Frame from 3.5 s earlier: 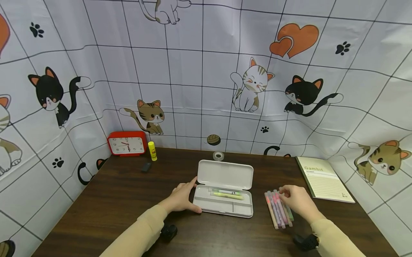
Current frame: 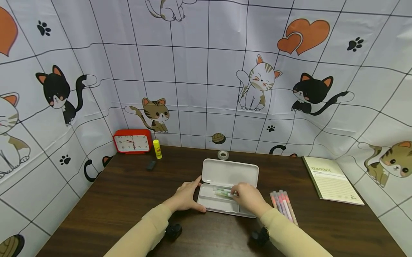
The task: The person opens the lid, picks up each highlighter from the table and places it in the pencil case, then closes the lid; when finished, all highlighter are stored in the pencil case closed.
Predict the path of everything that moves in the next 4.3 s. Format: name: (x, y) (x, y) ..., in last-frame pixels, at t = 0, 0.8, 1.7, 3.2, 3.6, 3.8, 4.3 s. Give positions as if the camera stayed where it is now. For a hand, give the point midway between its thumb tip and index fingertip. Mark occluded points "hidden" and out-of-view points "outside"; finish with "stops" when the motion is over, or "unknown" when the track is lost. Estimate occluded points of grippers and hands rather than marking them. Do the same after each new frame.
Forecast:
coral highlighter: (291, 208) (291, 208) hidden (293, 202) (293, 202) (293, 200) (279, 193)
right hand: (230, 195) (230, 194) (267, 194) (291, 205) (293, 204) (292, 202) (278, 196)

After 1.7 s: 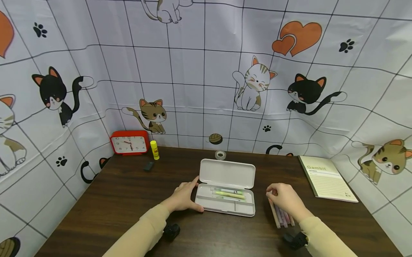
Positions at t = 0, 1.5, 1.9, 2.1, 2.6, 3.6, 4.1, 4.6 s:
coral highlighter: hidden (289, 201) (289, 200) (289, 198) (275, 192) (238, 190) (226, 193) (223, 195)
right hand: (263, 192) (287, 203) (289, 203) (288, 200) (275, 195) (237, 191) (225, 193) (223, 194)

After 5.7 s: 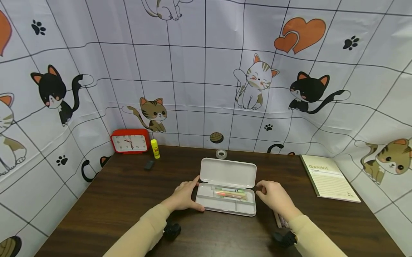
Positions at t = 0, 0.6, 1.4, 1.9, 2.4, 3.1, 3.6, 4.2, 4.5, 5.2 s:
pink highlighter: (284, 206) (284, 206) (288, 205) (287, 200) (282, 197) (256, 196) (231, 196) (213, 199) (210, 200) (215, 201)
right hand: (254, 189) (279, 197) (284, 201) (287, 202) (282, 200) (254, 196) (233, 197) (215, 198) (211, 199) (218, 198)

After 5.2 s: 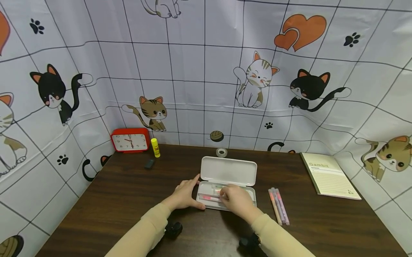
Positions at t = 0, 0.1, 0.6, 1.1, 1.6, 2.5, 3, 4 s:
magenta highlighter: (283, 206) (283, 206) (283, 206) (283, 206) (283, 206) (287, 202) (285, 199) (254, 193)
right hand: (218, 197) (221, 196) (242, 196) (270, 196) (279, 201) (284, 202) (282, 199) (252, 195)

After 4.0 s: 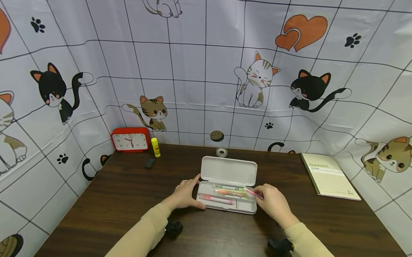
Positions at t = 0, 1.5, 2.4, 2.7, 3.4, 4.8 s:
magenta highlighter: (255, 193) (211, 202) (218, 204) stops
right hand: (252, 195) (211, 198) (234, 197) (245, 197) (269, 197) (280, 201)

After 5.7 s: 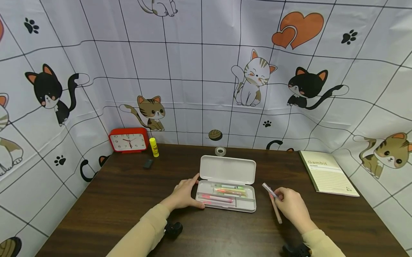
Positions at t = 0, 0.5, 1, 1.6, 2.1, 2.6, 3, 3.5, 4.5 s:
purple highlighter: (273, 193) (257, 191) (234, 192) (219, 197) (214, 199) (219, 200) stops
right hand: (273, 196) (258, 194) (239, 194) (221, 197) (215, 198) (219, 194) (229, 193) (257, 193) (271, 201)

